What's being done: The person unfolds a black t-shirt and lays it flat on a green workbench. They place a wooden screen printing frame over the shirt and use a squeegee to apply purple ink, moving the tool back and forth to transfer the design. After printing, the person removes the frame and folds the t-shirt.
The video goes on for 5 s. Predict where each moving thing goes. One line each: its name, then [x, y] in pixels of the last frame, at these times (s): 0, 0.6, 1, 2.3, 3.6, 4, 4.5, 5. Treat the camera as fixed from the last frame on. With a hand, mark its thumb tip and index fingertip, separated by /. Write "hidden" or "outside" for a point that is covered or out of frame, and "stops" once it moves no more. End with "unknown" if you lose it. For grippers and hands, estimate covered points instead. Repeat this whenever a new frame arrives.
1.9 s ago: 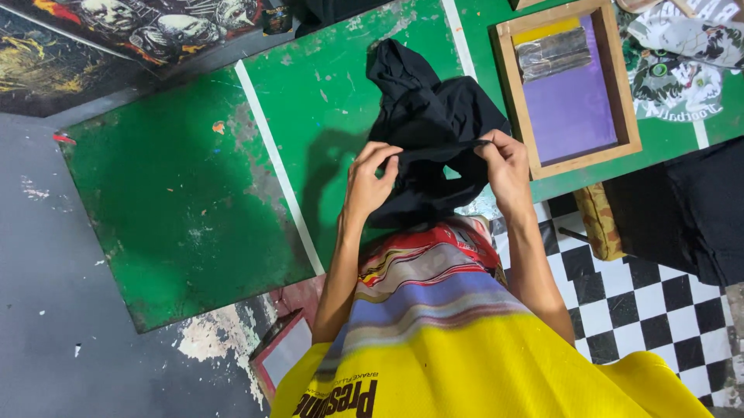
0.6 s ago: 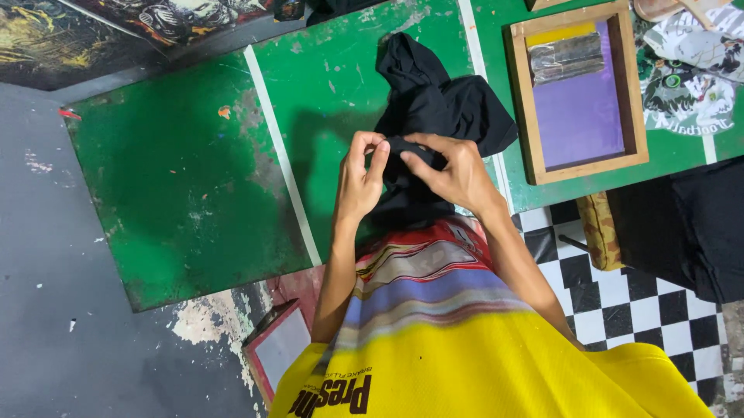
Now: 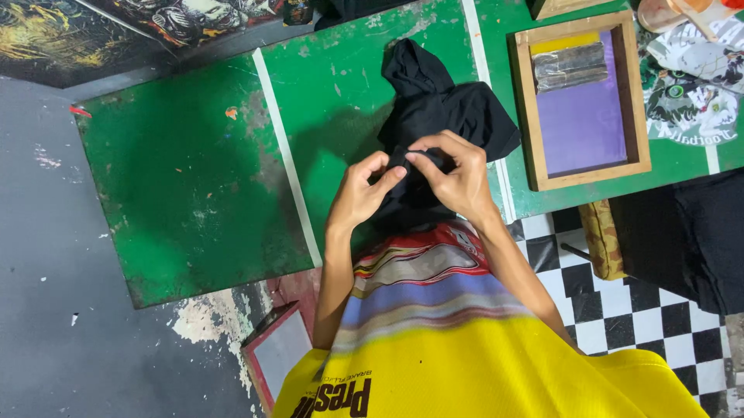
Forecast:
black t-shirt: [436, 130] [421, 150] [431, 132] [417, 149] [440, 194] [430, 209] [421, 195] [437, 208]
left hand: [402, 170]/[392, 179] [375, 165]/[371, 173] [391, 181]/[387, 187] [389, 174]/[387, 183] [426, 216]/[424, 210] [397, 206]/[393, 195] [344, 193]/[348, 187] [343, 202]/[343, 188]
right hand: [409, 155]/[409, 148] [476, 90]/[480, 88] [390, 186]/[388, 138] [436, 161]/[440, 159] [492, 225]/[492, 230] [501, 210]/[541, 207] [510, 173]/[527, 172] [518, 187]/[539, 185]

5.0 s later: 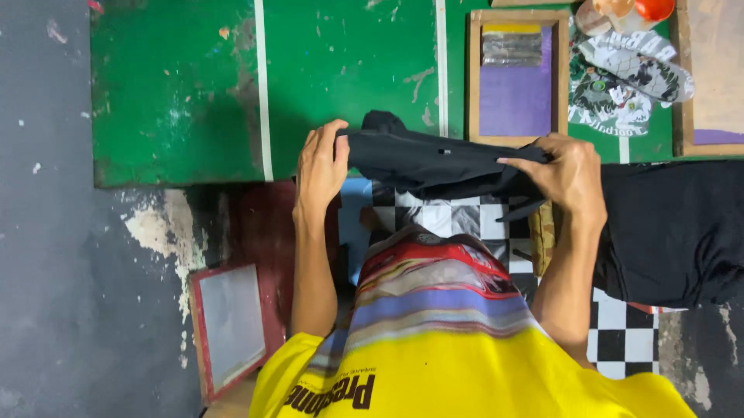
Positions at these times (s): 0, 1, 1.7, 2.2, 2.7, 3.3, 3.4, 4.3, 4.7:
black t-shirt: [436, 163] [421, 211] [391, 195] [412, 167] [374, 51] [380, 69] [380, 69] [419, 84] [408, 84]
left hand: [342, 139]/[346, 124] [278, 235]/[284, 209] [287, 219]/[268, 211] [266, 184]/[243, 172] [320, 26]/outside [326, 90]/[305, 77] [321, 114]/[304, 105] [329, 164]/[331, 169] [291, 152]/[280, 142]
right hand: [512, 162]/[532, 164] [539, 194]/[529, 180] [514, 168]/[509, 159] [562, 127]/[588, 116] [437, 0]/outside [377, 19]/[387, 21] outside outside outside

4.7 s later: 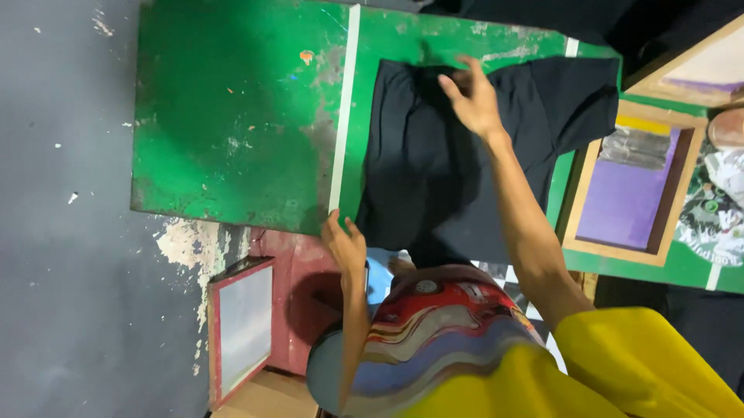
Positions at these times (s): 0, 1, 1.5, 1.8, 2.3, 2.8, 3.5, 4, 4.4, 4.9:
black t-shirt: [465, 160] [465, 160] [481, 154] [477, 159] [471, 158] [473, 136] stops
left hand: [347, 223]/[338, 212] [428, 64]/[406, 41] [378, 222]/[370, 221] [383, 228]/[374, 228] [371, 236]/[359, 229] [370, 219]/[367, 211] [402, 99]/[400, 77] [411, 91]/[391, 65] [410, 171]/[396, 149] [404, 176]/[385, 155]
right hand: [443, 82]/[456, 61] [526, 92]/[567, 71] [548, 233]/[573, 228] [560, 239]/[563, 243] [556, 240]/[570, 239] [466, 153]/[477, 152] [401, 90]/[407, 65] [399, 84]/[403, 58] [388, 51]/[394, 20] [386, 33]/[392, 12]

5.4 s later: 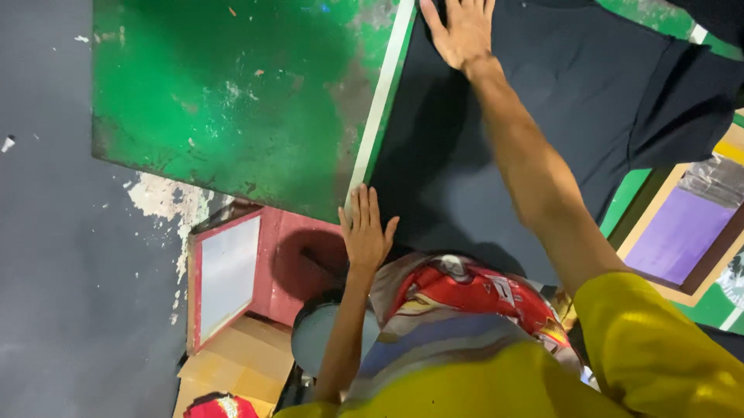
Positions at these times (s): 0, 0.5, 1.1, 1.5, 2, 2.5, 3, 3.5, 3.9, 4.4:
black t-shirt: [517, 130] [517, 130] [517, 130] [517, 130] [521, 123] [504, 114] [508, 117] [487, 104] [492, 118] [492, 118]
left hand: [398, 218]/[373, 190] [412, 220]/[399, 194] [413, 237]/[401, 209] [465, 169]/[463, 155] outside outside outside outside outside [405, 156]/[397, 134]

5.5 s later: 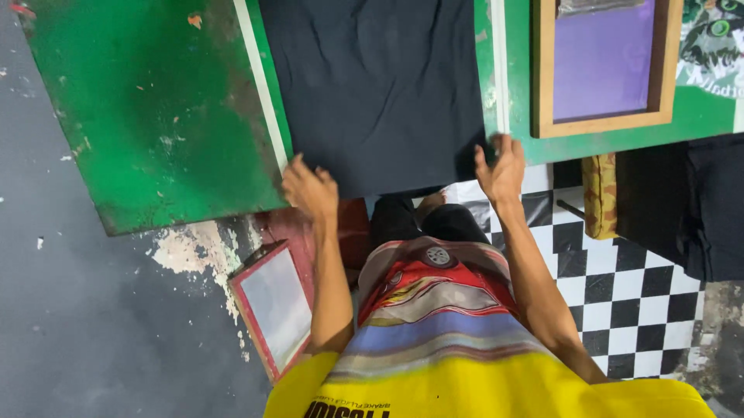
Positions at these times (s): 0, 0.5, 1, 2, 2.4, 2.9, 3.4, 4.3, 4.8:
black t-shirt: [378, 81] [463, 100] stops
wooden screen printing frame with purple mesh: [607, 44] [607, 44] [607, 44] [607, 44] [607, 44] [607, 44] [607, 44] [541, 94] [539, 99]
left hand: [319, 170]/[299, 157] [357, 93]/[341, 73] [358, 27]/outside [356, 160]/[337, 138] [361, 153]/[350, 142] [412, 160]/[415, 156] [505, 129]/[508, 124] [485, 112]/[460, 99] [472, 113]/[451, 96]
right hand: [475, 149]/[492, 139] [448, 89]/[472, 59] [414, 18]/outside [452, 147]/[469, 118] [452, 144]/[465, 126] [493, 138]/[491, 135] [607, 120]/[610, 120] [587, 112]/[617, 76] [594, 108]/[616, 84]

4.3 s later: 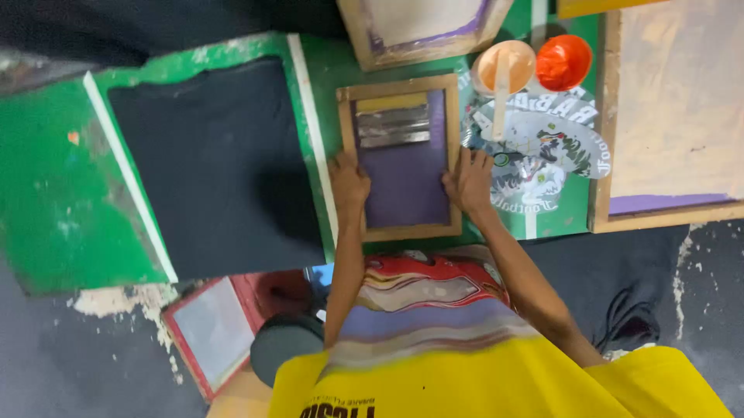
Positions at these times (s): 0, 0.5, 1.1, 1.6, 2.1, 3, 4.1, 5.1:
wooden screen printing frame with purple mesh: [402, 158] [396, 162] [316, 167] [317, 162] [314, 163] [314, 159] [311, 153] [308, 157]
squeegee with yellow blade: [393, 121] [393, 121] [393, 121] [393, 121] [393, 121] [393, 121] [313, 116] [331, 229]
left hand: [360, 167]/[341, 154] [350, 167]/[335, 150] [276, 172]/[259, 157] [279, 171]/[262, 154] [278, 172]/[260, 156] [281, 172]/[260, 151] [296, 127]/[305, 100] [324, 234]/[327, 212]
right hand: [445, 177]/[463, 151] [440, 174]/[456, 157] [359, 170]/[374, 157] [361, 170]/[377, 155] [357, 171]/[373, 158] [361, 170]/[377, 156] [363, 169]/[368, 150] [364, 169]/[367, 148]

